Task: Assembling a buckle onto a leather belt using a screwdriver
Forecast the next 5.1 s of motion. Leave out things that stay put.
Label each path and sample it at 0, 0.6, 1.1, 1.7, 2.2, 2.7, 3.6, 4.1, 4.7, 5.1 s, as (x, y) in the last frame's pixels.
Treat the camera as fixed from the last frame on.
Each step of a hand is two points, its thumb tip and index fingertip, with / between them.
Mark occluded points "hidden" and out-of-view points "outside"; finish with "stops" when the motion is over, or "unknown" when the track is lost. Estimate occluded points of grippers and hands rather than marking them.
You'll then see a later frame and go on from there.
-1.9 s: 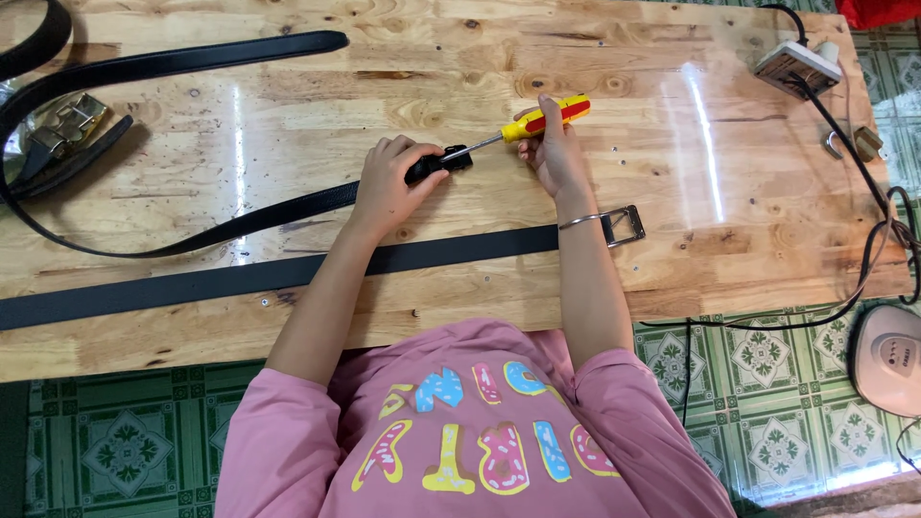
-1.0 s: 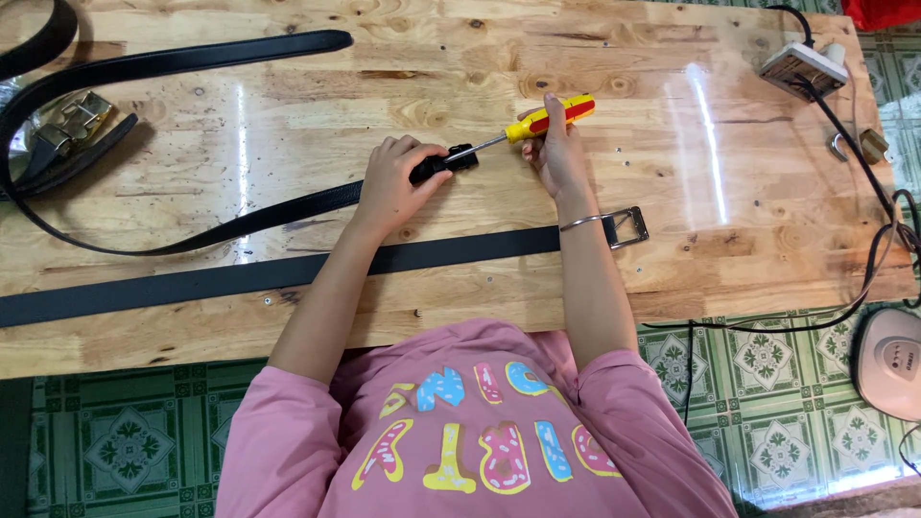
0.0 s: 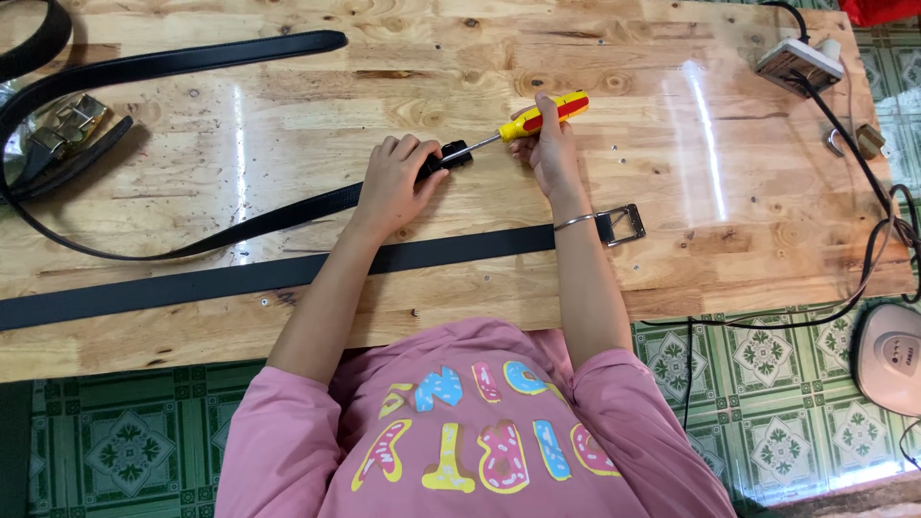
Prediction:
yellow and red screwdriver: (515, 128) (516, 128) (517, 128) (517, 128) (515, 131) (516, 130) (514, 132) (532, 120) (514, 114) (485, 99)
right hand: (539, 94)/(518, 116) (538, 98)/(521, 115) (536, 102)/(517, 116) (539, 102)/(518, 115) (538, 105)/(514, 121) (537, 107)/(518, 118) (535, 106)/(517, 121) (565, 99)/(546, 112) (559, 103)/(530, 102) (484, 131)/(506, 100)

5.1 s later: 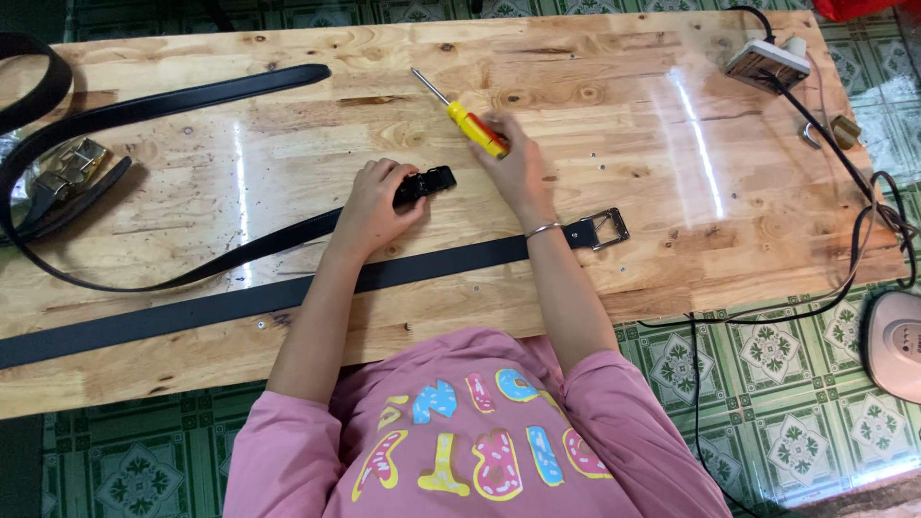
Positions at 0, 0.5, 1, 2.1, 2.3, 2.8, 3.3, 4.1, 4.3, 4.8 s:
left hand: (426, 200)/(417, 173) (402, 206)/(399, 183) (405, 208)/(397, 182) (403, 206)/(396, 186) (399, 204)/(394, 188) (409, 183)/(409, 175) (416, 186)/(410, 171) (413, 186)/(397, 153) (414, 184)/(395, 157) (413, 185)/(401, 150)
right hand: (464, 147)/(482, 116) (440, 174)/(435, 137) (424, 201)/(415, 168) (416, 203)/(410, 176) (417, 204)/(410, 176) (417, 204)/(412, 176) (413, 209)/(418, 134) (416, 202)/(427, 125) stops

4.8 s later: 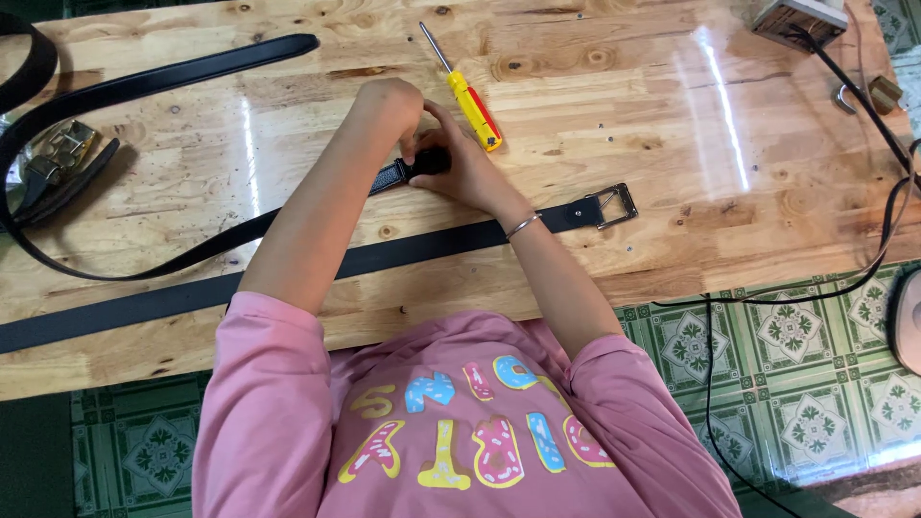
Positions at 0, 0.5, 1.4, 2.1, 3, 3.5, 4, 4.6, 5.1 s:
left hand: (411, 166)/(399, 129) (411, 165)/(401, 134) (411, 169)/(399, 138) (407, 169)/(402, 152) (413, 176)/(403, 150) (412, 175)/(406, 147) (418, 175)/(394, 155) (409, 150)/(400, 135) (432, 161)/(405, 143)
right hand: (411, 185)/(420, 103) (412, 185)/(436, 81) (410, 186)/(414, 105) (410, 188)/(425, 96) (410, 190)/(414, 101) (409, 187)/(418, 103) (409, 189)/(410, 150) (413, 179)/(412, 152) (423, 171)/(416, 139)

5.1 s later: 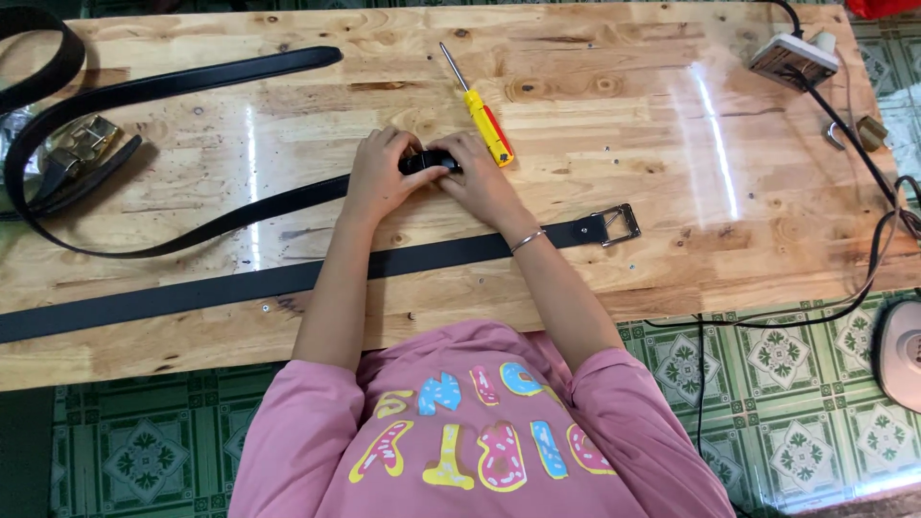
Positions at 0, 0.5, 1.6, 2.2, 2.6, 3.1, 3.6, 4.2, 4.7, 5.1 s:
left hand: (444, 169)/(419, 150) (440, 160)/(414, 168) (409, 137)/(405, 148) (386, 133)/(409, 142) (405, 130)/(411, 154) (401, 129)/(407, 152) (419, 147)/(417, 148) stops
right hand: (434, 179)/(429, 147) (434, 184)/(422, 147) (436, 162)/(441, 107) (433, 172)/(435, 113) (416, 177)/(417, 127) (442, 135)/(428, 136) (447, 137)/(436, 135) (441, 144)/(435, 142) stops

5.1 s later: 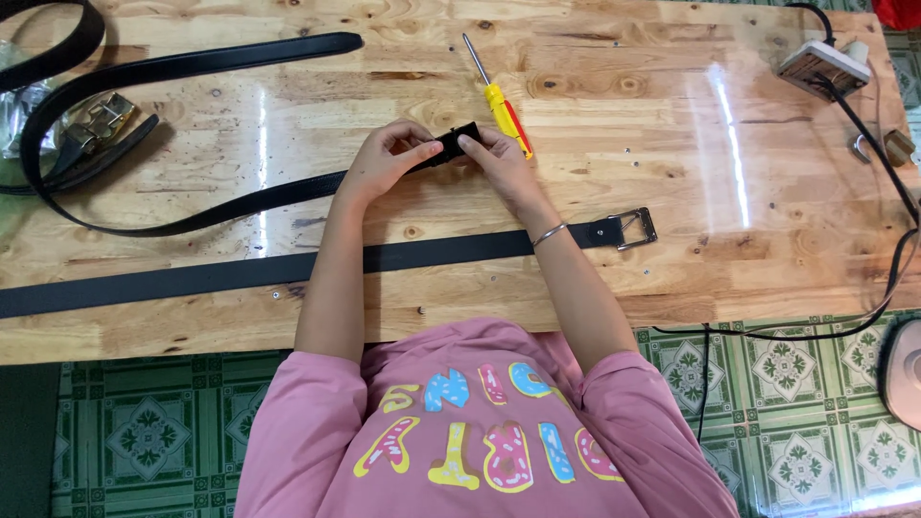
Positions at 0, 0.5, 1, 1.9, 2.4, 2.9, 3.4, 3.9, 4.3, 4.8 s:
left hand: (440, 146)/(436, 143) (443, 150)/(437, 148) (445, 153)/(439, 148) (441, 144)/(440, 140) (440, 142)/(440, 140) (450, 152)/(441, 131) (456, 170)/(450, 138) (453, 172)/(447, 142) (450, 148)/(439, 122) (452, 155)/(443, 128)
right hand: (455, 137)/(455, 136) (447, 152)/(454, 144) (446, 149)/(451, 143) (491, 122)/(481, 116) (531, 107)/(521, 104) (525, 121)/(532, 124) (504, 131)/(524, 107) (501, 138)/(520, 116) stops

